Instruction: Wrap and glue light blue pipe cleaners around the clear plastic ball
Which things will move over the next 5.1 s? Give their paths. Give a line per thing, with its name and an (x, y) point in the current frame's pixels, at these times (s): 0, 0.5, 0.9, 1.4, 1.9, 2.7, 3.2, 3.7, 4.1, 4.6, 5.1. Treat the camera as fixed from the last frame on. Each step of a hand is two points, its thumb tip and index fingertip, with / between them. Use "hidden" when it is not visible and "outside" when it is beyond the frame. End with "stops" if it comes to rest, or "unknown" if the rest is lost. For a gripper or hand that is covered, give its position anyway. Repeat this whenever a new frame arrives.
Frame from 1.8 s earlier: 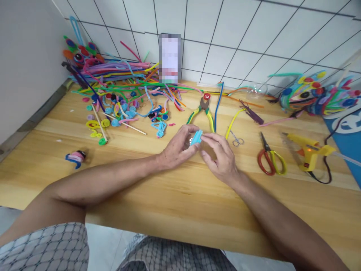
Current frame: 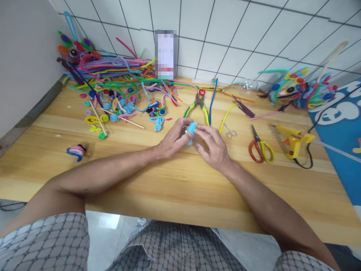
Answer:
yellow hot glue gun: (294, 137) (294, 137) (294, 137) (294, 137) (294, 137) (294, 137) (294, 137) (298, 129) (236, 116) (225, 122) (224, 123)
right hand: (197, 143)/(192, 129) (198, 142)/(192, 130) (198, 143)/(192, 130) (198, 143)/(192, 130) (198, 142)/(193, 130) (207, 138)/(203, 135) (286, 147)/(297, 150) (284, 135)/(288, 135) (222, 125)/(232, 126) (214, 129)/(222, 131) (217, 130)/(222, 130)

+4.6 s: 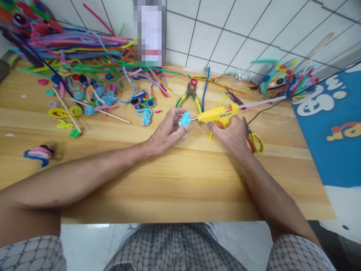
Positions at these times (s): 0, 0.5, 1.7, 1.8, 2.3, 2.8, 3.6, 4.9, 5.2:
right hand: (207, 122)/(215, 124) (210, 123)/(216, 123) (213, 125)/(217, 127) (213, 125)/(218, 128) (215, 126)/(219, 130) (216, 127)/(219, 129) (216, 126)/(220, 127) stops

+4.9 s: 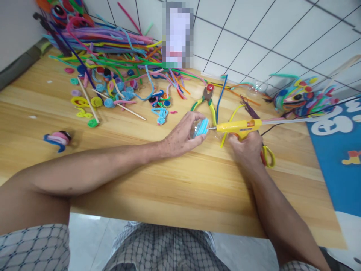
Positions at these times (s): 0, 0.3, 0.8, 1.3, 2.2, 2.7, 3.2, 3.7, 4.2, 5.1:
yellow hot glue gun: (240, 127) (240, 128) (240, 127) (240, 128) (239, 128) (239, 129) (240, 129) (264, 119) (310, 134) (296, 138)
right hand: (230, 135)/(234, 136) (231, 134)/(235, 136) (231, 135)/(235, 137) (230, 134)/(234, 137) (230, 135)/(233, 138) (231, 135)/(234, 140) (230, 136)/(233, 140) (244, 125)/(242, 127) (297, 136)/(294, 137) (234, 130)/(235, 133)

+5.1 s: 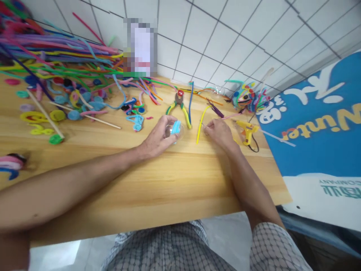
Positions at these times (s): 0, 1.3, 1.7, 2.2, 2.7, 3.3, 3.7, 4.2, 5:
small silver scissors: (206, 129) (190, 127) (190, 133) (190, 135) stops
right hand: (206, 127)/(207, 130) (194, 130)/(193, 128) (188, 137)/(186, 135) (187, 138)/(183, 136) stops

